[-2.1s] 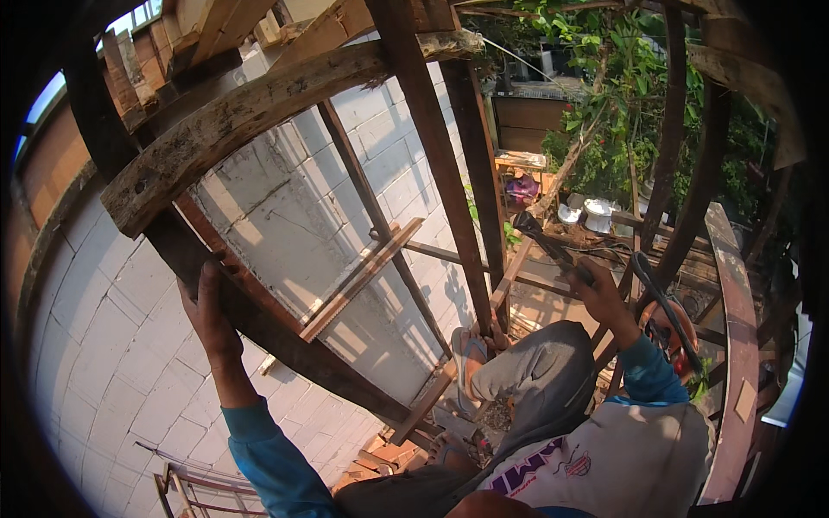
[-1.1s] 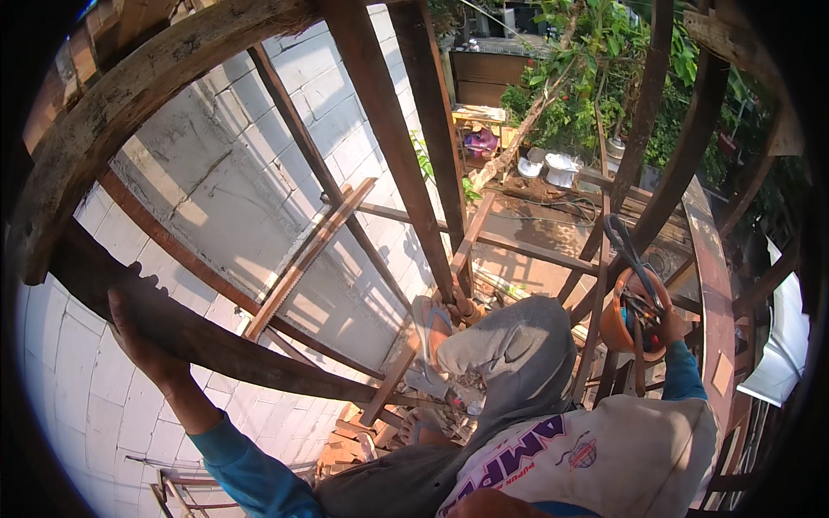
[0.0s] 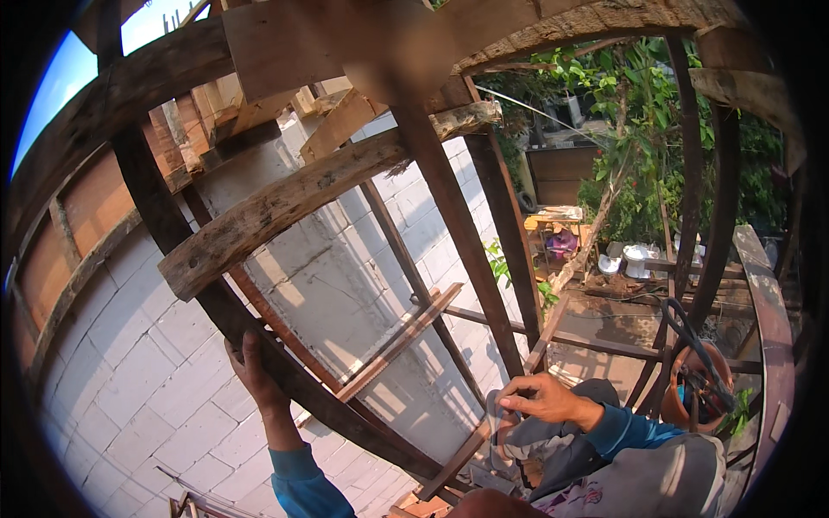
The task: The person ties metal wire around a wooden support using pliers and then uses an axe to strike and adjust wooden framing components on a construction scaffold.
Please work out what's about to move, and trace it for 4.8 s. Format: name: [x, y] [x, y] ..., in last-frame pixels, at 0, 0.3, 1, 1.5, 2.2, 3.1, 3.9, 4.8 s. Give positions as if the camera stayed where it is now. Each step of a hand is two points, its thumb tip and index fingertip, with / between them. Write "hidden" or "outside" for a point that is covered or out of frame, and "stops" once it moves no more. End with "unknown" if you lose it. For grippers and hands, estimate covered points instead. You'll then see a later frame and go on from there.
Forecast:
left hand: [245, 333]/[250, 321] [246, 335]/[246, 322] [246, 335]/[246, 322] [223, 374]/[198, 366] outside/[320, 512] outside outside [319, 394]/[292, 379]
right hand: [508, 400]/[506, 397] [503, 444]/[502, 435] [505, 455]/[504, 445] [502, 463]/[501, 451] [510, 455]/[502, 438] [643, 449]/[617, 456] [601, 483]/[581, 488] [450, 407]/[443, 393]

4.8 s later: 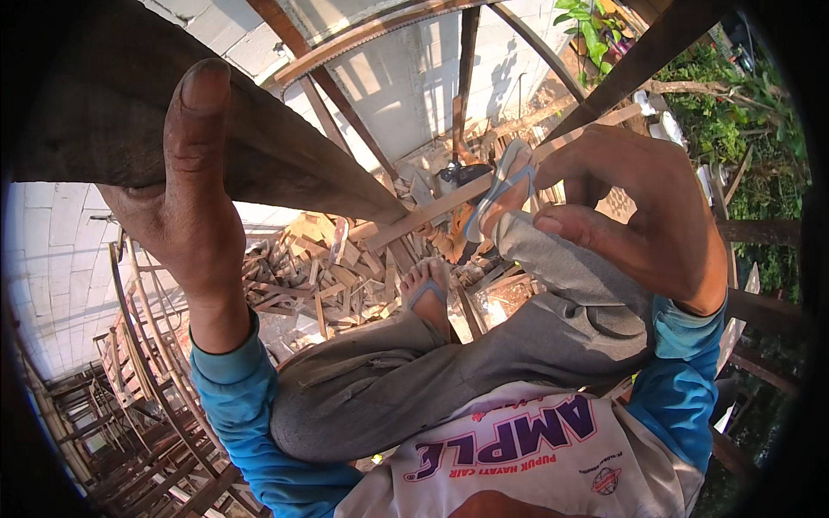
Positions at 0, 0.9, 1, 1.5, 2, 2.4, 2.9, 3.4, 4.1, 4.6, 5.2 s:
left hand: [211, 91]/[150, 58] [175, 94]/[179, 61] [163, 108]/[167, 77] [136, 180]/[135, 123] [363, 287]/[360, 284] [446, 276]/[437, 260] [385, 322]/[378, 323] [424, 373]/[422, 375] [392, 328]/[378, 329] [435, 284]/[421, 267] [432, 285]/[420, 275]
right hand: [555, 228]/[557, 186] [437, 385]/[382, 371] [451, 416]/[405, 395] [549, 390]/[536, 309] [544, 239]/[521, 183] [554, 254]/[531, 187] [567, 181]/[555, 150] [562, 142]/[563, 124] [572, 146]/[573, 125] [540, 194]/[529, 170] [541, 210]/[530, 187]

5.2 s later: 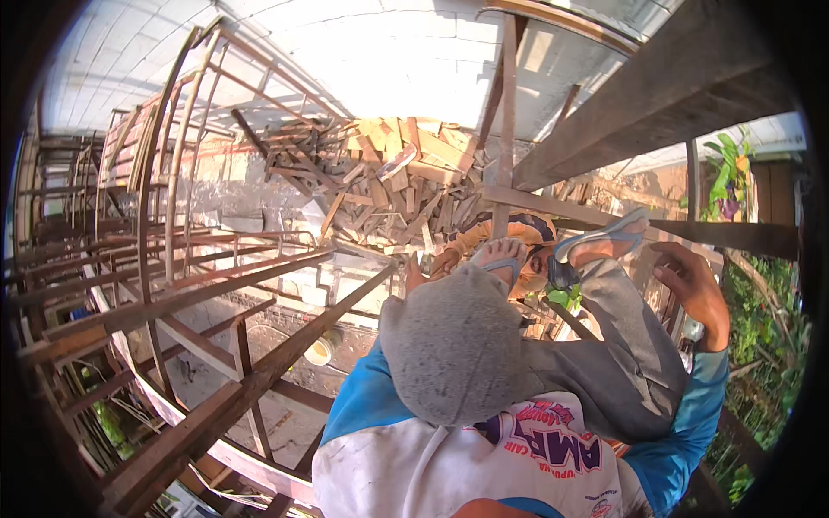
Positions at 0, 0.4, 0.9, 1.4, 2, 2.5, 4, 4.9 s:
short wooden block: hidden [418, 281] [421, 268] [420, 165] hidden hidden hidden hidden
left hand: [486, 259]/[482, 242] [440, 293]/[404, 275] [412, 282]/[409, 279] [382, 237]/[404, 172] [649, 258]/[694, 145] [601, 89]/outside unknown
right hand: [658, 273]/[657, 250] [667, 252]/[668, 235] [677, 254]/[678, 236] [583, 337]/[622, 212] unknown

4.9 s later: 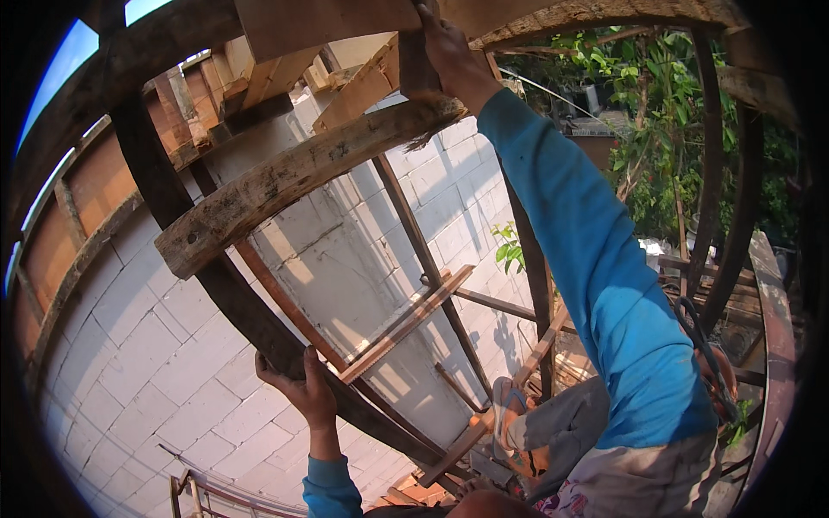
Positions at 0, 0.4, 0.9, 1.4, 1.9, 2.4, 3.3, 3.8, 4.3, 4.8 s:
short wooden block: [417, 58] [434, 56] [428, 68] [434, 63] [416, 70] [417, 65] stops
left hand: [306, 353]/[265, 347] [306, 353]/[264, 347] [304, 353]/[263, 348] [305, 351]/[266, 347] [306, 351]/[263, 347] [306, 351]/[264, 347] [304, 352]/[261, 348] [305, 352]/[263, 349] [294, 356]/[256, 353] [290, 349]/[250, 359]
right hand: [421, 9]/[413, 22] [421, 15]/[426, 20] [407, 37]/[422, 39] [410, 21]/[422, 19] [403, 18]/[419, 23] [392, 28]/[404, 27] [389, 34]/[406, 20] [470, 89]/[467, 81] [557, 348]/[555, 353] [593, 402]/[594, 400]

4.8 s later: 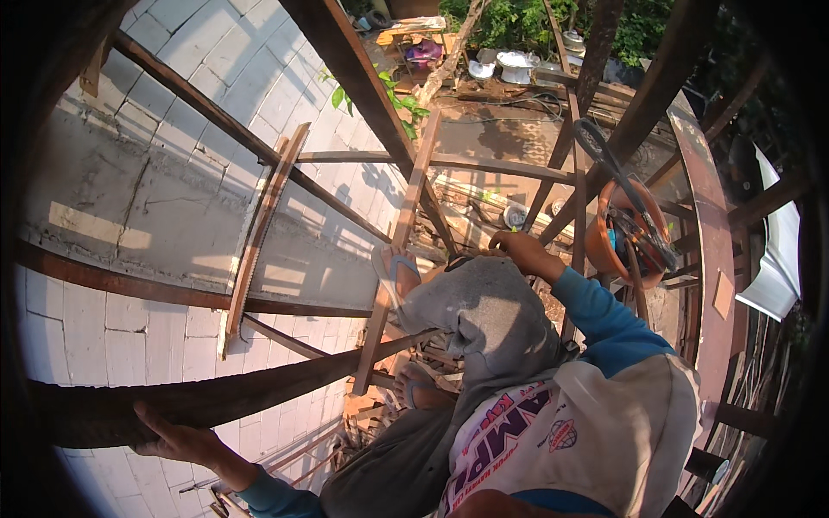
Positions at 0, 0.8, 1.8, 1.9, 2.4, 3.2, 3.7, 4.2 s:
axe with wooden handle: [636, 278] [633, 230] [296, 240] [70, 369] hidden hidden hidden hidden
left hand: [140, 399]/[134, 420] [149, 398]/[128, 405] stops
right hand: [496, 252]/[497, 248] [635, 237]/[639, 226] [392, 147]/[394, 117] [316, 134]/[320, 97] [141, 43]/[158, 12] [140, 5]/outside outside unknown

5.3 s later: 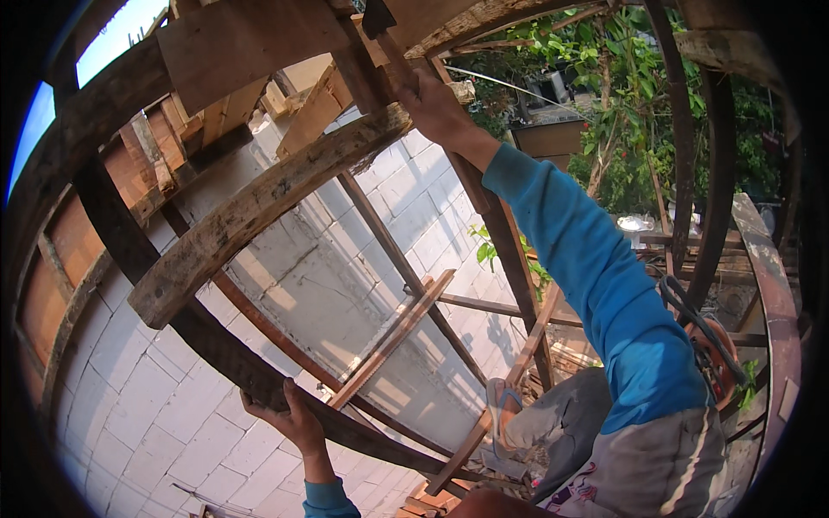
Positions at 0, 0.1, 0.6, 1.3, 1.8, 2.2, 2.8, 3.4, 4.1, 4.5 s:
axe with wooden handle: [395, 62] [387, 66] [399, 137] [403, 110] [381, 57] [386, 100] [530, 292] [557, 350] stops
left hand: [285, 384]/[246, 381] [285, 383]/[248, 382] [284, 383]/[248, 381] [285, 383]/[250, 380] [285, 383]/[249, 380] [287, 383]/[248, 381] [280, 391]/[242, 391] [275, 391]/[232, 387] [270, 397]/[231, 387] [270, 398]/[229, 389]
right hand: [396, 88]/[404, 87] [392, 89]/[401, 87] [435, 143]/[438, 137] [427, 129]/[437, 122] [421, 66]/[419, 55] [430, 106]/[432, 95] [532, 308]/[524, 334] [548, 371]/[544, 374] stops

